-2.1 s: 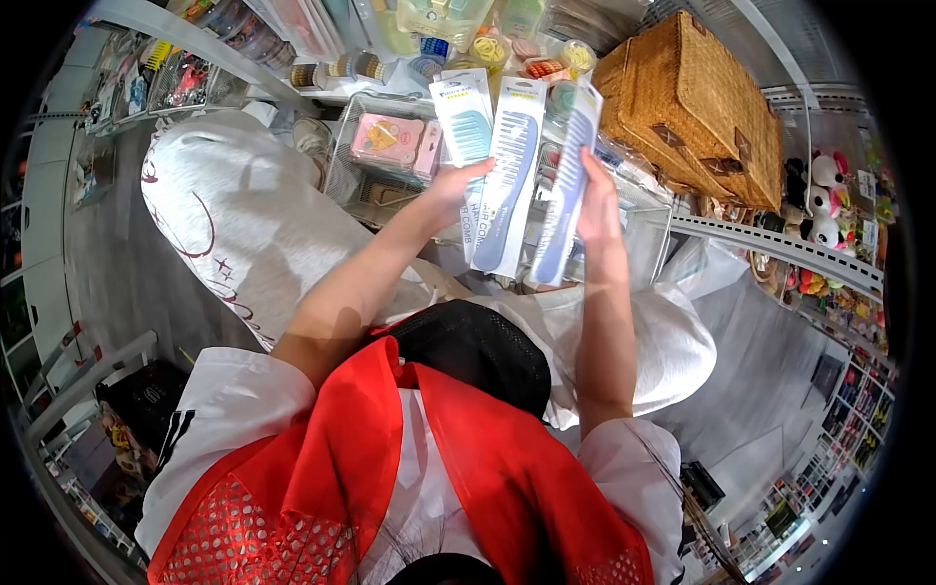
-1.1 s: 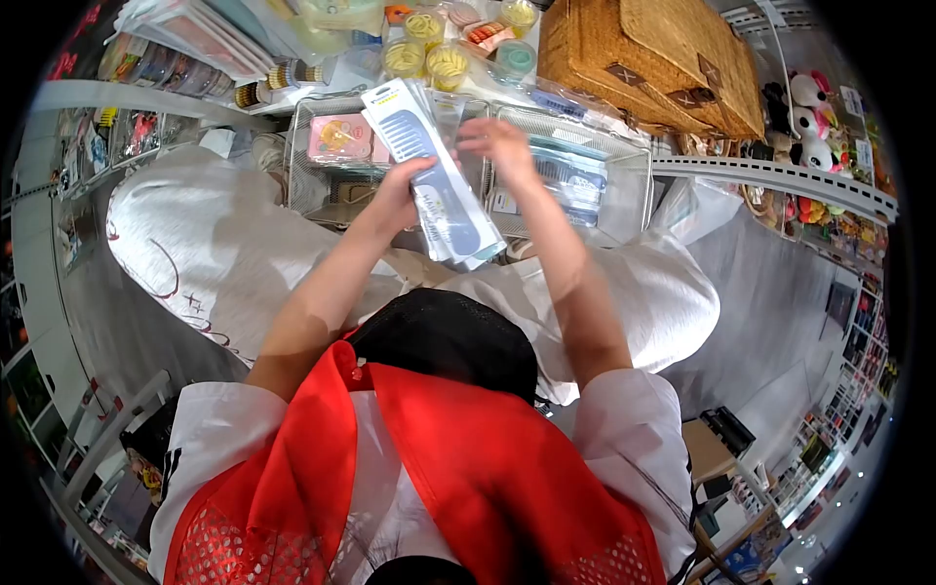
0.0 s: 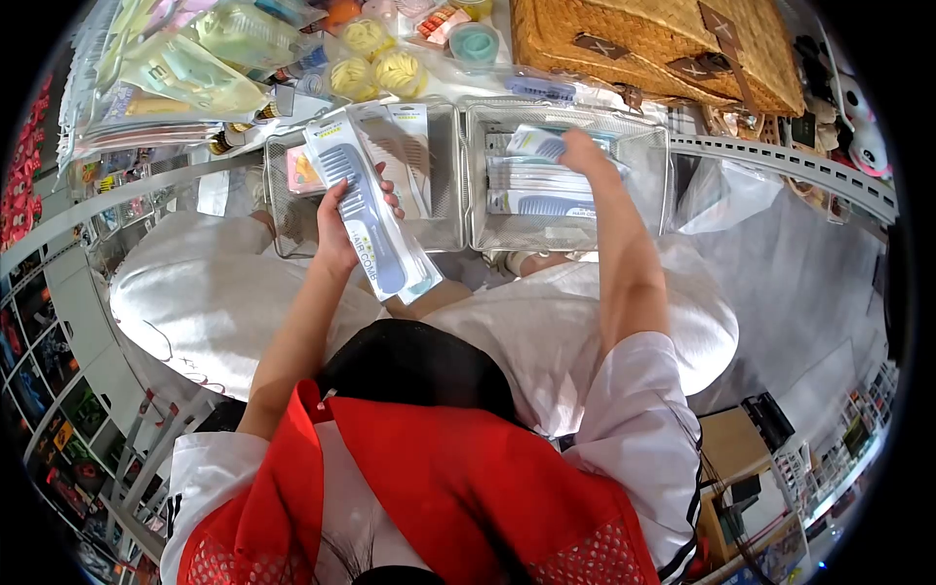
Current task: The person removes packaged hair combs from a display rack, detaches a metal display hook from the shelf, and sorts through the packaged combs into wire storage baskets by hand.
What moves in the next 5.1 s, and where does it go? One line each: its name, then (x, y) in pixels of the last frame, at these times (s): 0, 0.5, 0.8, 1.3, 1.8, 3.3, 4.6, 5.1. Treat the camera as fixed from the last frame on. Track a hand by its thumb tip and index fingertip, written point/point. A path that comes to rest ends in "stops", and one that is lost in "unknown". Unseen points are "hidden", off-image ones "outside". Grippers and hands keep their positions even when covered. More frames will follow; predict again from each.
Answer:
stack of packaged combs: (369, 208) (356, 206) (375, 191) (396, 182) (351, 190) (371, 181) (365, 197) (356, 199)
packaged blue comb: hidden (555, 177) (556, 162) (403, 176) hidden hidden hidden hidden
packaged blue comb: (547, 205) (547, 205) (547, 205) (547, 205) (551, 205) (385, 220) hidden hidden
left hand: (346, 180)/(384, 166) (333, 180)/(358, 166) (355, 168)/(378, 168) (386, 162)/(411, 155) (330, 178)/(360, 160) (371, 195)/(406, 186) (338, 171)/(369, 168) (327, 173)/(350, 166)
right hand: (560, 161)/(560, 145) (543, 176)/(545, 160) (547, 157)/(546, 139) (402, 140)/(417, 126) (570, 183)/(570, 174) (466, 155)/(458, 144) (558, 207)/(553, 200) (559, 193)/(556, 184)

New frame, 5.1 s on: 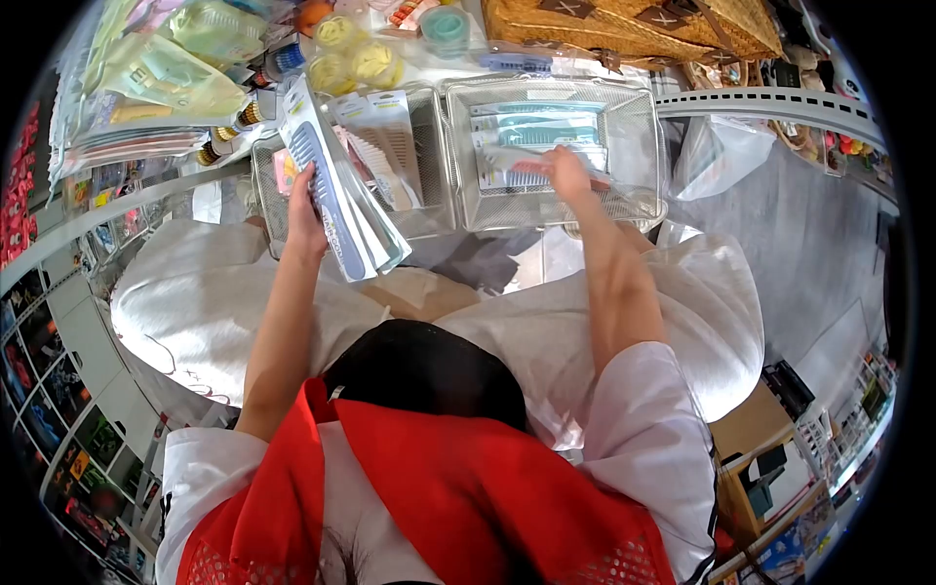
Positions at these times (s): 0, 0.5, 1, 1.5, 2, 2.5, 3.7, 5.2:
stack of packaged combs: (341, 187) (307, 193) (281, 218) (294, 212) (338, 204) (352, 195) (308, 213) (333, 204)
packaged pink combs: (547, 171) (463, 121) (436, 117) (413, 147) (413, 147) (413, 147) hidden hidden
packaged beige comb: hidden hidden hidden hidden hidden (540, 182) (390, 150) (390, 150)
left hand: (309, 164)/(332, 156) (268, 178)/(296, 159) (248, 205)/(265, 188) (261, 192)/(293, 171) (316, 184)/(338, 179) (333, 175)/(351, 173) (278, 198)/(301, 176) (311, 188)/(332, 173)
right hand: (550, 167)/(546, 159) (468, 120)/(453, 112) (424, 119)/(432, 117) (440, 140)/(440, 115) (563, 178)/(551, 172) (552, 175)/(547, 160) (456, 129)/(452, 104) (529, 164)/(536, 134)

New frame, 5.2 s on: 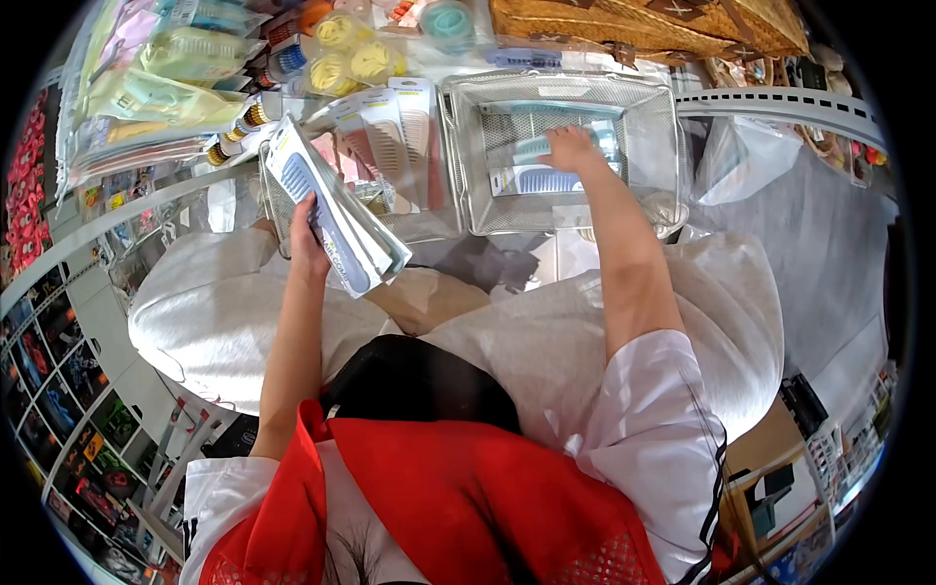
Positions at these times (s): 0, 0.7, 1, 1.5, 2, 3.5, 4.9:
stack of packaged combs: (333, 209) (325, 213) (346, 211) (353, 204) (347, 222) (320, 227) (348, 200)
bunch of packaged blue combs: (548, 180) (553, 182) (539, 158) (387, 183) (346, 225) hidden hidden
packaged teal comb: (556, 117) (556, 117) (556, 117) hidden hidden (532, 119) (545, 103)
left hand: (311, 194)/(333, 178) (304, 201)/(330, 190) (328, 204)/(367, 192) (337, 203)/(376, 173) (325, 226)/(337, 184) (274, 222)/(340, 190) (296, 204)/(351, 171)
right hand: (542, 164)/(550, 132) (553, 185)/(550, 168) (547, 174)/(546, 152) (404, 193)/(386, 135) (342, 186)/(356, 163) (522, 126)/(527, 124) (511, 72)/(503, 15)

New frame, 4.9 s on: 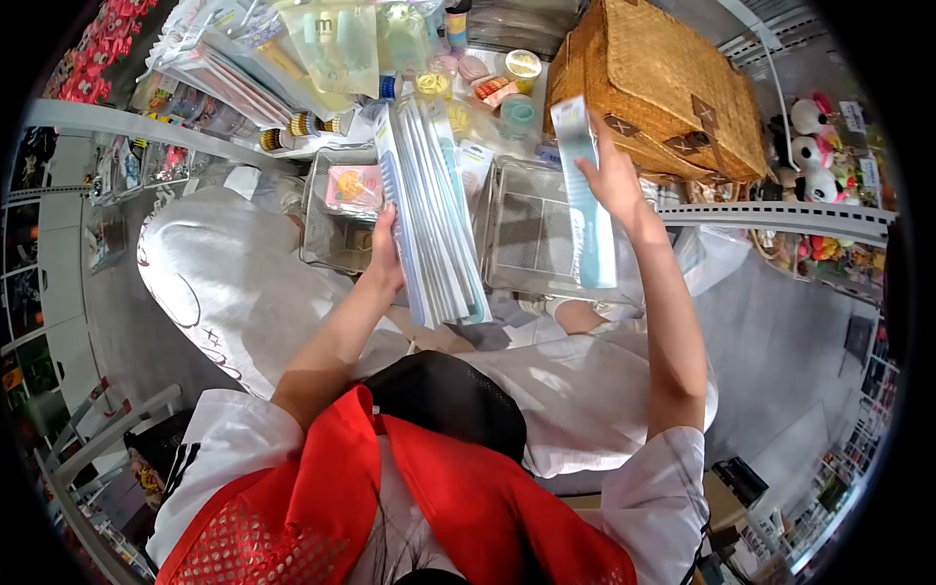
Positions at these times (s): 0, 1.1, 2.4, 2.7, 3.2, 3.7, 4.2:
stack of packaged combs: (431, 216) (436, 220) (274, 15) (277, 25) (333, 11) (356, 22) (282, 26)
packaged teal comb: (585, 193) (532, 191) (512, 106) (526, 77) outside outside outside
packaged teal comb: hidden (481, 183) outside outside outside outside (511, 98)
left hand: (389, 202)/(438, 196) (399, 217)/(443, 210) (232, 43)/(313, 3) (229, 48)/(307, 11) (245, 46)/(336, 16) (271, 18)/(387, 17) (193, 31)/outside
right hand: (579, 166)/(585, 127) (519, 192)/(525, 182) (522, 104)/(543, 32) (535, 60)/(554, 2) outside unknown

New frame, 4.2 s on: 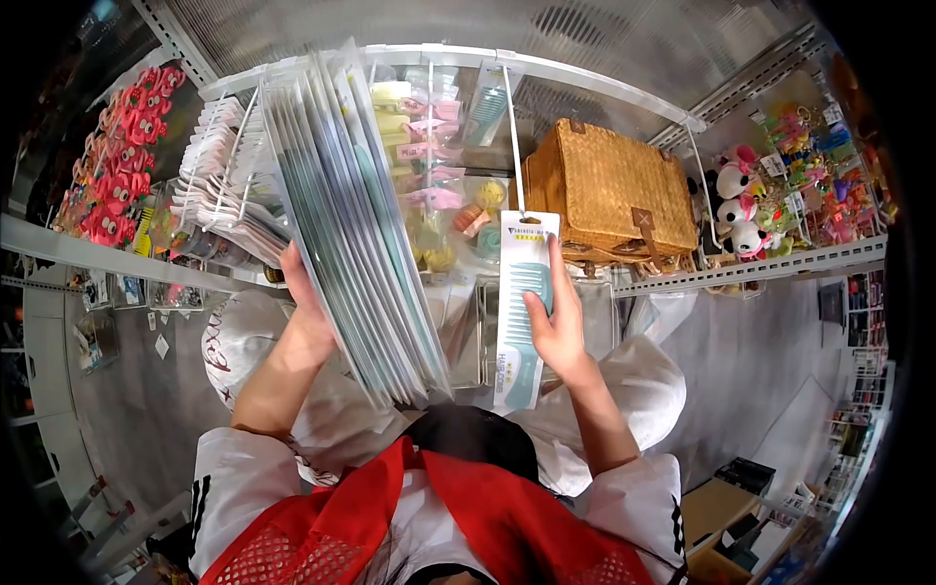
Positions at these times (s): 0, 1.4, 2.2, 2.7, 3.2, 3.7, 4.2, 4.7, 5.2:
stack of packaged combs: (351, 241) (451, 286) (448, 324) (444, 306) (389, 247) (281, 222) (281, 188) (333, 188) (333, 237)
packaged teal comb: (524, 310) (491, 111) (491, 111) (491, 111) (491, 111) (491, 111) (491, 111) hidden hidden
packaged teal comb: hidden (506, 263) (504, 301) (544, 276) (597, 321) (515, 300) (503, 204) (489, 112) (489, 112)
left hand: (276, 242)/(360, 204) (416, 320)/(448, 294) (398, 312)/(455, 307) (405, 307)/(448, 302) (321, 298)/(377, 256) (220, 241)/(286, 188) (245, 205)/(285, 171) (260, 213)/(317, 188) (275, 225)/(345, 196)
right hand: (531, 293)/(555, 238) (490, 326)/(480, 295) (539, 299)/(560, 274) (543, 302)/(540, 291) (652, 308)/(713, 294) (534, 288)/(541, 231) (515, 192)/(530, 152) (581, 197)/(582, 176) (351, 329)/(338, 287)

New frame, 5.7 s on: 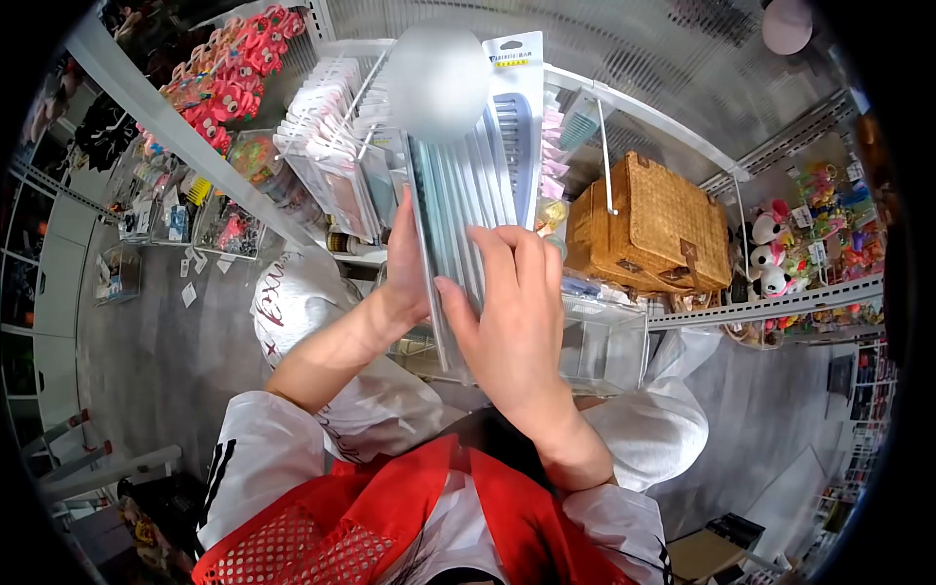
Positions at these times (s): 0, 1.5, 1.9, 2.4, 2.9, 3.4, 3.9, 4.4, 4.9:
stack of packaged combs: (465, 212) (460, 233) (500, 258) (502, 225) (476, 255) (482, 271) (519, 288) (468, 229) (447, 166)
bunch of packaged teal combs: hidden (519, 197) (619, 245) (519, 332) (430, 357) (647, 266) (576, 280) (507, 252) (482, 181)
packaged teal comb: hidden hidden hidden hidden hidden hidden (597, 265) (629, 306) (592, 283)
left hand: (410, 187)/(483, 181) (439, 203)/(492, 202) (473, 244)/(494, 224) (450, 245)/(496, 249) (460, 224)/(510, 236) (447, 260)/(504, 252) (501, 329)/(535, 296) (433, 247)/(487, 193) (412, 186)/(449, 183)
right hand: (461, 283)/(483, 234) (494, 268)/(529, 236) (583, 295)/(612, 263) (535, 421)/(548, 356) (485, 398)/(503, 368) (605, 321)/(627, 293) (581, 301)/(593, 294) (625, 324)/(649, 282) (591, 297)/(597, 263)

